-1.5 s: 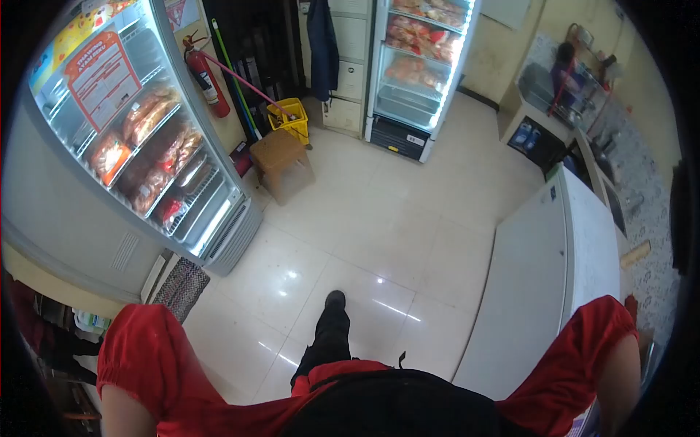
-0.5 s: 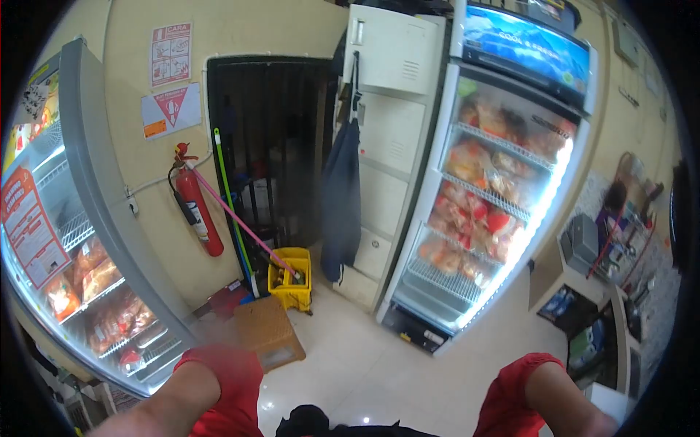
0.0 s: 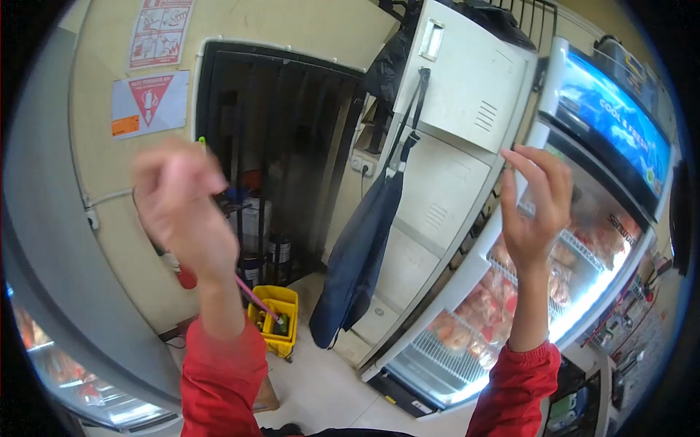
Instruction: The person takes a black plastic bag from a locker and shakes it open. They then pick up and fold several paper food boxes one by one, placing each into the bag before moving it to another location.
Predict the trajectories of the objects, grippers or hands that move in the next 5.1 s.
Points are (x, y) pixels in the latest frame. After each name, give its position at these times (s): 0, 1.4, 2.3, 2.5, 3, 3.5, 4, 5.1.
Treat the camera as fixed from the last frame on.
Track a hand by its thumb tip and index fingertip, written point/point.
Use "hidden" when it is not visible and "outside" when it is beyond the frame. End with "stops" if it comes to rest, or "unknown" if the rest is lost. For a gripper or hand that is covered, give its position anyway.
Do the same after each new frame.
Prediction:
black plastic bag: (389, 63) (408, 67) (360, 123) (353, 124) (325, 173) (295, 361) outside hidden
white metal locker door: (468, 82) (444, 74) (440, 95) (440, 95) (440, 95) (440, 95) hidden hidden
left hand: (180, 171)/(193, 172) (377, 91)/(380, 94) (320, 229)/(319, 232) (331, 246)/(329, 248) (349, 320)/(345, 319) (329, 422)/(322, 417) outside unknown
right hand: (513, 181)/(514, 157) (411, 120)/(422, 99) (339, 139)/(370, 117) (335, 161)/(348, 140) (316, 287)/(316, 277) (320, 429)/(320, 429) outside/(263, 436) unknown

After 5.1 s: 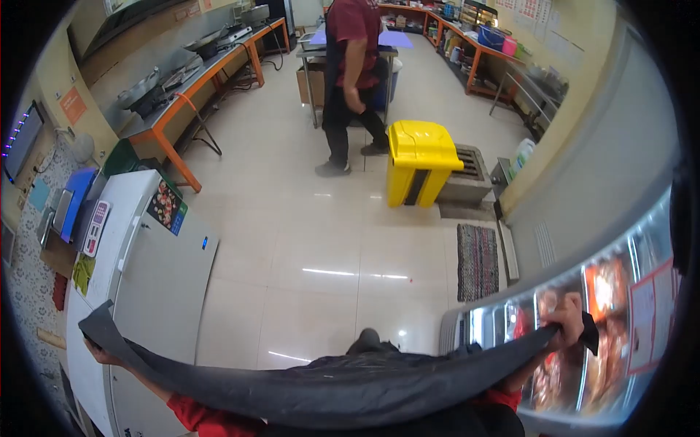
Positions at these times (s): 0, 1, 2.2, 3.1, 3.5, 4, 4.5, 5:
black plastic bag: (339, 391) (304, 90) (398, 47) (450, 41) (456, 41) (452, 35) (472, 42) (477, 39)
left hand: (92, 330)/(85, 324) (309, 91)/(325, 95) (383, 41)/(388, 46) (442, 39)/(441, 40) (456, 41)/(454, 34) (465, 37)/(465, 37) (481, 41)/(481, 44) (489, 41)/(489, 44)
right hand: (538, 323)/(547, 315) (318, 83)/(334, 72) (416, 52)/(417, 53) (462, 43)/(467, 45) (466, 45)/(469, 45) (466, 38)/(466, 38) (483, 46)/(483, 47) (492, 41)/(492, 41)

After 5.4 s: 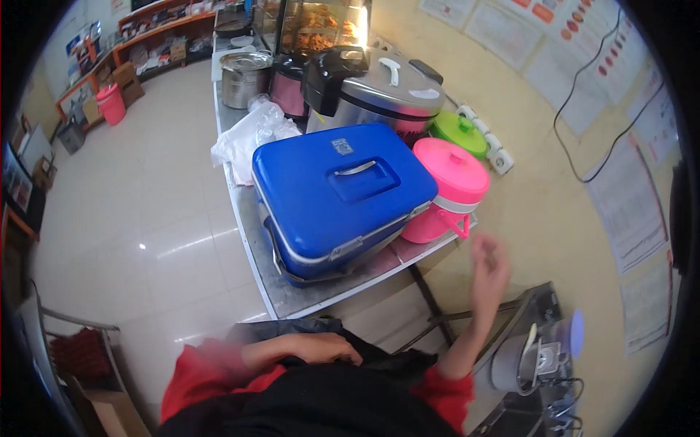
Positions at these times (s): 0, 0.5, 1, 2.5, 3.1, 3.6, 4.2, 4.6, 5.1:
black plastic bag: (328, 333) (375, 294) (344, 305) (203, 370) (183, 377) (107, 300) (58, 238) (45, 201) (44, 170)
left hand: (345, 374)/(353, 368) (373, 312)/(380, 304) (359, 316)/(351, 323) (126, 380)/(126, 384) (174, 390)/(171, 388) (101, 288)/(102, 290) (65, 274)/(53, 269) (48, 203)/(53, 192) (37, 164)/(38, 164)
right hand: (473, 243)/(476, 236) (445, 158)/(455, 146) (448, 160)/(455, 145) (454, 162)/(456, 144) (181, 290)/(178, 275) (116, 275)/(122, 284) (61, 204)/(60, 207) (48, 175)/(48, 175) (59, 152)/(59, 148)

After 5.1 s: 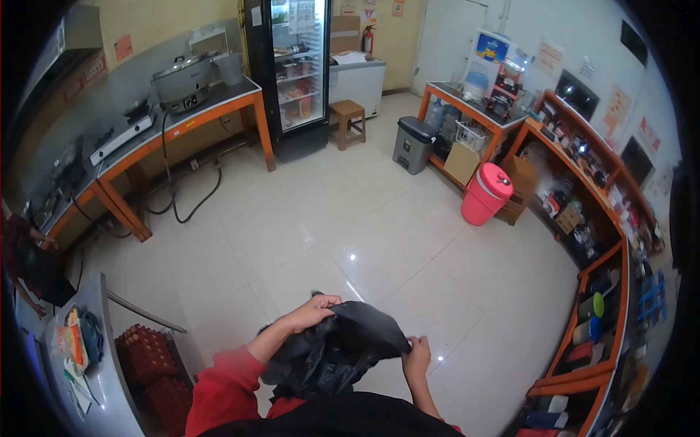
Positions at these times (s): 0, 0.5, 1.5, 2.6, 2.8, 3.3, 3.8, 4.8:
black plastic bag: (339, 347) (342, 212) (380, 111) (358, 77) (350, 79) (343, 81) (343, 90) (358, 94)
left hand: (336, 317)/(339, 317) (384, 202)/(391, 204) (346, 100)/(350, 101) (343, 83)/(344, 88) (341, 78)/(339, 84) (342, 75)/(336, 80) (341, 93)/(335, 96) (372, 95)/(370, 96)
right hand: (403, 345)/(412, 337) (420, 218)/(413, 225) (408, 114)/(406, 119) (359, 69)/(357, 69) (351, 79)/(347, 77) (352, 89)/(344, 87) (342, 87)/(337, 88) (349, 94)/(344, 95)

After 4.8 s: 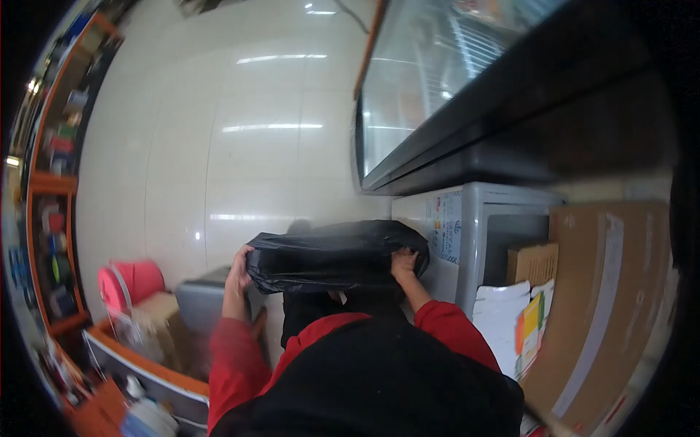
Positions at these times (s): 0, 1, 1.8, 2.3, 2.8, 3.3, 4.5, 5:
black plastic bag: (334, 257) (338, 281) (340, 315) (342, 288) (345, 319) (350, 279) (349, 264) (358, 273)
left hand: (252, 248)/(264, 249) (335, 326)/(332, 319) (308, 315)/(298, 305) (304, 297)/(296, 293) (323, 314)/(310, 292) (297, 259)/(311, 262) (356, 273)/(355, 269) (332, 255)/(321, 242)
right hand: (385, 265)/(395, 254) (370, 303)/(375, 291) (369, 274)/(373, 259) (391, 279)/(393, 272) (370, 296)/(377, 274) (392, 243)/(386, 248) (348, 228)/(348, 219) (379, 247)/(388, 234)

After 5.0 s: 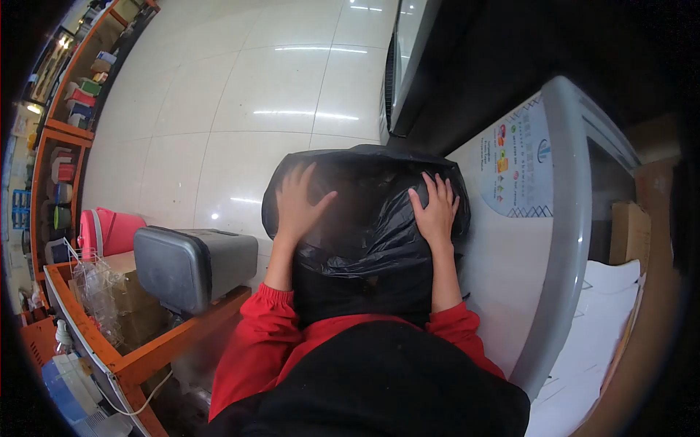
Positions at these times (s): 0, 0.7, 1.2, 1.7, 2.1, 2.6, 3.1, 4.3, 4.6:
black plastic bag: (366, 210) (390, 230) stops
yellow, green and orange paper food box: hidden (625, 347) (625, 347) (633, 331) (570, 314) (280, 211) (328, 237) (354, 261) (350, 269)
left hand: (329, 193)/(314, 169) (345, 213)/(344, 190) (456, 259)/(475, 238) (483, 295)/(511, 275) (369, 336)/(397, 245) (289, 250)/(278, 230) (360, 280)/(363, 270) (334, 253)/(316, 228) (324, 263)/(291, 266)
right hand: (411, 193)/(426, 175) (411, 226)/(428, 198) (563, 375)/(574, 370) (626, 353)/(634, 345) unknown

